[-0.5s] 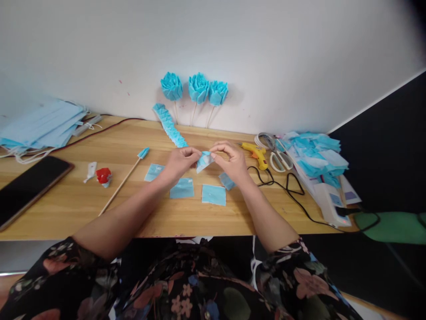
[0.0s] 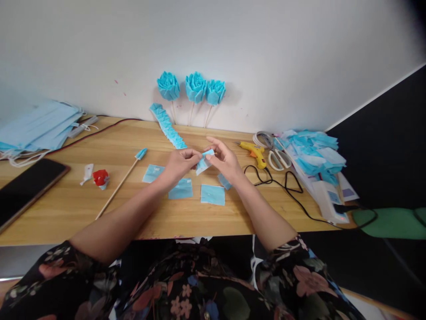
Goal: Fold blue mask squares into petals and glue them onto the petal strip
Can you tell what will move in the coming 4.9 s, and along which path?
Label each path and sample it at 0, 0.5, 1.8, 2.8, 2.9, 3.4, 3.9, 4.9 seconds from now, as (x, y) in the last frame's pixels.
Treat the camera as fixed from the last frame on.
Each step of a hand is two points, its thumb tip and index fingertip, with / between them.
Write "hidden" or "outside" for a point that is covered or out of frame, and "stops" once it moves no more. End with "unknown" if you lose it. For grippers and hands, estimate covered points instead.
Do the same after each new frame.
right hand: (206, 155)/(205, 138) (207, 154)/(204, 141) (206, 156)/(204, 159) (206, 153)/(202, 142) (204, 156)/(200, 144) (204, 160)/(198, 148) (204, 159)/(198, 146) (209, 154)/(205, 144)

